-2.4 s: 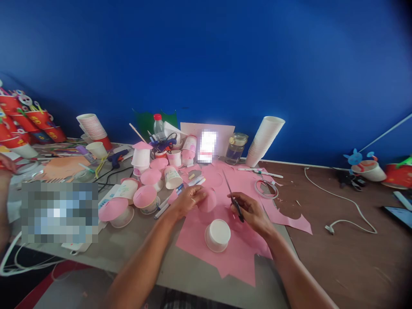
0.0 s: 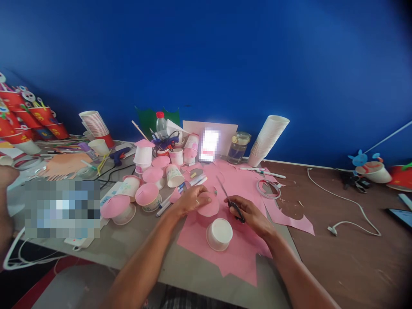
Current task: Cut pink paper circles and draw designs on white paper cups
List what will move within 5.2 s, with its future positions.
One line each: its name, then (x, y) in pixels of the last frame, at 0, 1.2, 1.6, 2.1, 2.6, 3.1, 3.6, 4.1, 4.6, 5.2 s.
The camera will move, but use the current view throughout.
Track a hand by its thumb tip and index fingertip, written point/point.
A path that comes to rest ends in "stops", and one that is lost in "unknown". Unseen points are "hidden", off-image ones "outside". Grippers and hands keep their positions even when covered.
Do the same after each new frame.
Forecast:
pink paper circle: (209, 204) (211, 193) (211, 195) (210, 195) (210, 196) (210, 196) (210, 196) (210, 196) (208, 191) (205, 185)

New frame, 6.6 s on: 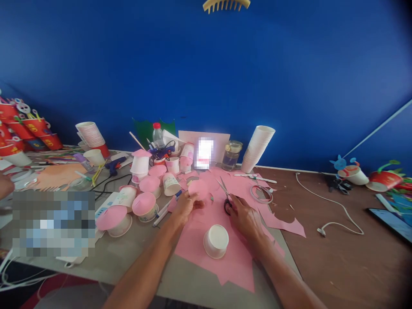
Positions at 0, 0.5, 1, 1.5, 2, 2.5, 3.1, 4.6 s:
pink paper circle: (198, 190) (198, 189) (214, 199) (232, 194) (223, 225) (218, 204) (212, 198) (206, 194)
black-handled scissors: (227, 197) (238, 190) (240, 195) (240, 195) (240, 195) (240, 195) (240, 195) (233, 195)
left hand: (202, 193)/(199, 195) (203, 193)/(200, 194) (214, 203)/(208, 191) (207, 197)/(208, 189) (198, 191)/(210, 192) (217, 205)/(215, 205) (207, 197)/(206, 200) (204, 196)/(201, 198)
right hand: (231, 205)/(229, 195) (234, 202)/(234, 195) (230, 204)/(229, 194) (243, 197)/(243, 188) (231, 214)/(225, 204) (230, 202)/(232, 194) (225, 207)/(224, 198) (234, 200)/(236, 198)

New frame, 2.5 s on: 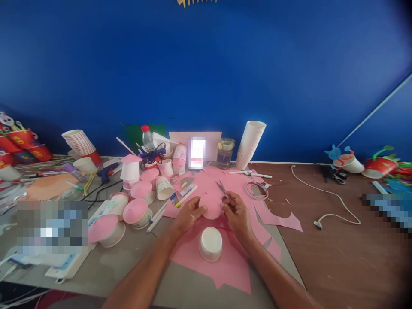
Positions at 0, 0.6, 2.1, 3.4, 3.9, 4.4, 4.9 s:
pink paper circle: (211, 206) (205, 200) (199, 195) (197, 194) (191, 189) stops
black-handled scissors: (225, 194) (225, 194) (224, 196) (221, 200) (209, 215) (206, 218) (205, 218)
left hand: (209, 207)/(208, 206) (199, 199)/(199, 203) (197, 198)/(194, 200) (194, 195)/(194, 196) (188, 192)/(185, 196) stops
right hand: (223, 202)/(225, 194) (218, 209)/(217, 199) (228, 199)/(231, 197) (227, 205)/(222, 197) (218, 219)/(215, 216) (213, 221)/(211, 218) (211, 221)/(210, 219)

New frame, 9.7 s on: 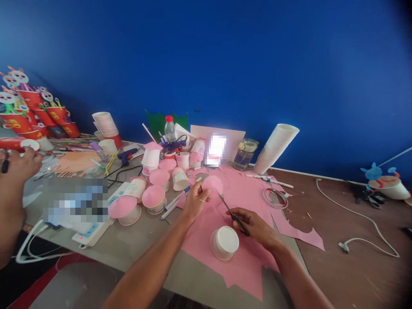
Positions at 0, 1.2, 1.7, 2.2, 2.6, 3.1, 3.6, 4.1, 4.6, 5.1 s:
pink paper circle: (212, 187) (223, 194) (237, 200) (241, 199) (238, 199) (235, 201) (233, 203) (233, 203) (229, 209) (226, 206)
black-handled scissors: (232, 214) (255, 215) stops
left hand: (211, 189)/(208, 189) (220, 199)/(219, 190) (214, 195)/(215, 191) (194, 195)/(195, 192) (200, 193)/(201, 194) (202, 191)/(203, 189) (223, 201)/(222, 200) (229, 206)/(225, 210) (228, 207)/(224, 206) (226, 206)/(221, 207)
right hand: (231, 220)/(226, 215) (248, 202)/(244, 195) (244, 201)/(243, 206) (248, 201)/(247, 206) (246, 201)/(246, 198) (244, 203)/(245, 198) (242, 205)/(242, 197) (242, 206)/(243, 196) (237, 207)/(238, 198) (231, 207)/(232, 201)

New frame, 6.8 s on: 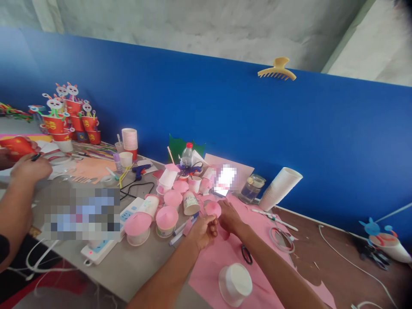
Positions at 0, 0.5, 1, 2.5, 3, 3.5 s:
pink paper circle: (212, 209) (215, 211) (227, 228) outside stops
white glue stick: hidden hidden (263, 228) (270, 239) (265, 233) (232, 240)
left hand: (217, 215)/(214, 218) (219, 216)/(215, 220) (224, 230)/(227, 230) (233, 249)/(245, 255) (236, 284)/(247, 247) outside/(250, 278)
right hand: (221, 214)/(215, 211) (222, 213)/(218, 213) (266, 240)/(258, 239) (276, 252)/(265, 250) (273, 244)/(261, 229) (250, 248)/(246, 237)

